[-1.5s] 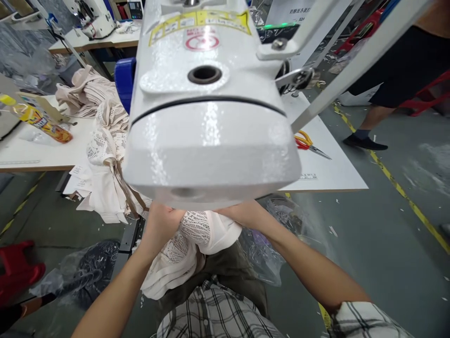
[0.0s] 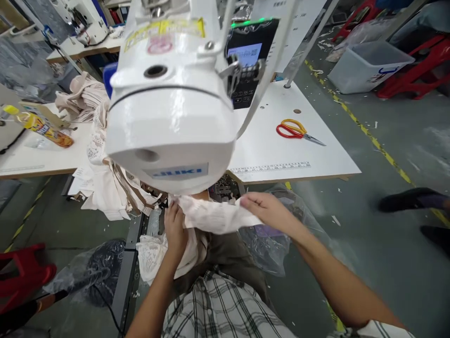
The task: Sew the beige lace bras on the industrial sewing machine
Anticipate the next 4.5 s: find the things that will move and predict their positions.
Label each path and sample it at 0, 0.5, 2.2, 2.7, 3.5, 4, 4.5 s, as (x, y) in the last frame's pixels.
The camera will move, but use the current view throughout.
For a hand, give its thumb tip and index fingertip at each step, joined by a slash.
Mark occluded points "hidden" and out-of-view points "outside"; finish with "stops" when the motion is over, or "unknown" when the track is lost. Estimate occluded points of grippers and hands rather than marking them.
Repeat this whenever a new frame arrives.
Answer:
beige lace bra: (159, 256) (173, 250) (189, 189) (192, 202) (215, 214) (196, 224) (177, 186)
left hand: (183, 219)/(187, 204) (153, 244)/(147, 254) (186, 192)/(185, 197) (179, 192)/(176, 197) (187, 218)/(187, 206) (198, 219)/(183, 230) (182, 191)/(174, 201)
right hand: (240, 199)/(248, 211) (215, 221)/(212, 213) (205, 192)/(214, 202) (216, 230)/(200, 210) (245, 225)/(251, 236) (215, 219)/(221, 229) (204, 193)/(212, 197)

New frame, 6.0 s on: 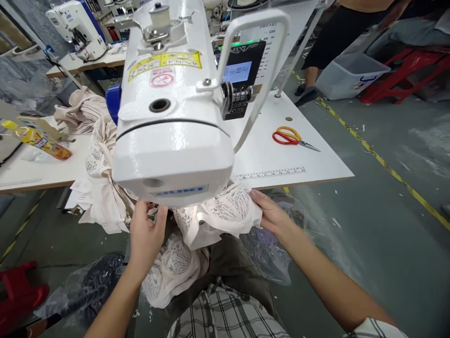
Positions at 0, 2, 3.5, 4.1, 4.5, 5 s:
beige lace bra: (217, 215) (207, 223) (221, 221) hidden hidden hidden
beige lace bra: (174, 269) (174, 269) (228, 273) (206, 229) (205, 229) (210, 229)
left hand: (166, 208)/(163, 206) (201, 238)/(198, 222) (208, 245)/(196, 259) (187, 208)/(182, 218) (185, 206)/(182, 213) (179, 209)/(161, 225)
right hand: (248, 193)/(241, 193) (228, 214)/(227, 219) (241, 290)/(235, 268) (206, 205)/(220, 215) (207, 205)/(211, 211) (225, 240)/(215, 235)

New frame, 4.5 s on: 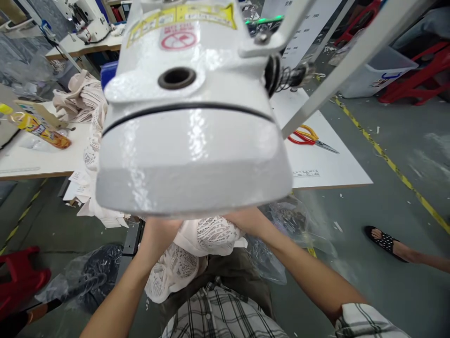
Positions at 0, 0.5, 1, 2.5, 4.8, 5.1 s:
beige lace bra: (209, 236) (214, 234) (231, 235) (210, 231) (210, 233) (216, 232)
left hand: (187, 208)/(184, 215) (180, 210)/(160, 227) (200, 245)/(203, 232) unknown
right hand: (211, 208)/(215, 213) (228, 245)/(217, 238) (255, 239)/(249, 246) (208, 204)/(216, 205) (207, 207)/(218, 214) (218, 207)/(231, 217)

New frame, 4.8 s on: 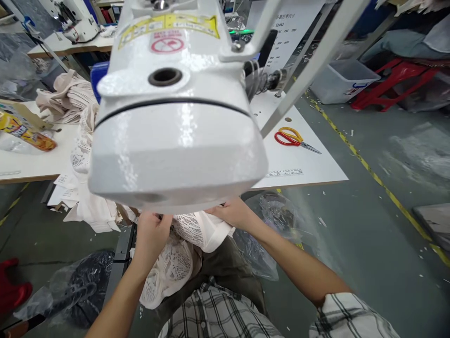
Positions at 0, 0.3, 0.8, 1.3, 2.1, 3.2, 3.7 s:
beige lace bra: (203, 230) (210, 229) (207, 226) (223, 230) (217, 231) hidden hidden
beige lace bra: (168, 270) (168, 270) (168, 270) (159, 280) (188, 307) (194, 230) (204, 234)
left hand: (171, 209)/(173, 213) (173, 234)/(165, 219) (207, 240)/(204, 224) (162, 253)/(155, 246) (185, 254)/(186, 262) (181, 207)/(182, 211) (171, 212)/(154, 230)
right hand: (201, 206)/(212, 213) (211, 206)/(225, 215) (222, 211)/(224, 219) (260, 218)/(261, 215) unknown

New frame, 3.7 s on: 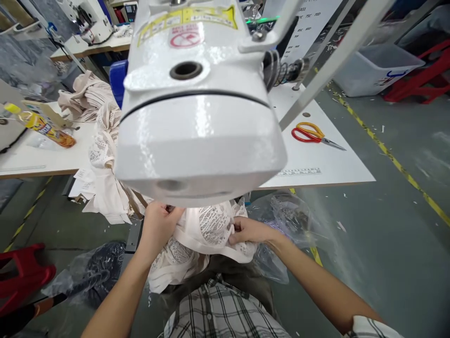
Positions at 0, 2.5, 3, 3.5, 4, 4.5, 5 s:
beige lace bra: (213, 228) (212, 219) (221, 216) (244, 274) (211, 229) (213, 225) (215, 221)
left hand: (179, 206)/(163, 223) (179, 194)/(171, 200) (177, 191)/(170, 205) (228, 262)/(220, 249) (186, 202)/(187, 209) (177, 205)/(175, 201) (231, 247)/(215, 223)
right hand: (227, 243)/(218, 237) (223, 196)/(220, 182) (248, 198)/(236, 193) (220, 258)/(216, 264) (207, 202)/(220, 208) (216, 203)/(226, 210) (235, 209)/(245, 219)

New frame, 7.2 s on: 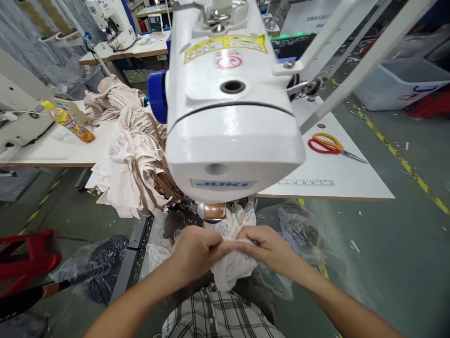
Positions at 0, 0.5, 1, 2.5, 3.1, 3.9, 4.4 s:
beige lace bra: (230, 263) (225, 225) (223, 226) (220, 230) (224, 222) (218, 222) (234, 214)
left hand: (231, 244)/(214, 258) (199, 200)/(196, 207) (198, 198)/(191, 206) (211, 217)/(195, 229) (200, 192)/(194, 200) (192, 193)/(187, 201) (192, 197)/(187, 207)
right hand: (232, 245)/(239, 252) (222, 200)/(237, 215) (232, 209)/(220, 208) (230, 217)/(234, 228) (223, 199)/(234, 206) (239, 210)/(221, 207) (257, 200)/(252, 199)

